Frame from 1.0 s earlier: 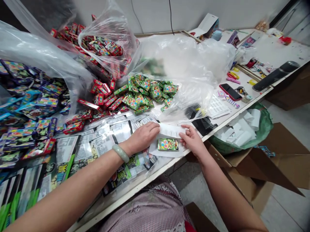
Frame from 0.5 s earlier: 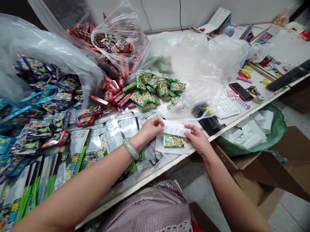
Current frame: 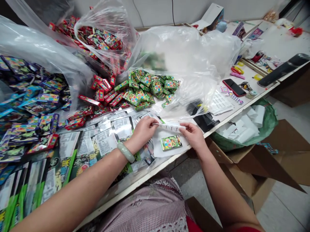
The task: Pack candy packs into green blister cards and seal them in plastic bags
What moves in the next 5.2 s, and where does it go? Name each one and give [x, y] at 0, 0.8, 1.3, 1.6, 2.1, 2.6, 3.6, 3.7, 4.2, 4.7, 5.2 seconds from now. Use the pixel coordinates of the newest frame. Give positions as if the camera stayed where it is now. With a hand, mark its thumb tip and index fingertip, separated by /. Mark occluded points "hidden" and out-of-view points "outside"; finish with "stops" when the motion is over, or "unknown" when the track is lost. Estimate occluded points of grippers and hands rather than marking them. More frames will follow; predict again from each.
right hand: [179, 128]/[180, 125] [178, 123]/[180, 126] [178, 125]/[180, 128] [177, 126]/[178, 126] [176, 126]/[180, 127] [179, 126]/[179, 125] [173, 126]/[174, 128] [173, 125]/[174, 129] [170, 126]/[170, 126] [172, 124]/[171, 124] [169, 126]/[167, 121]

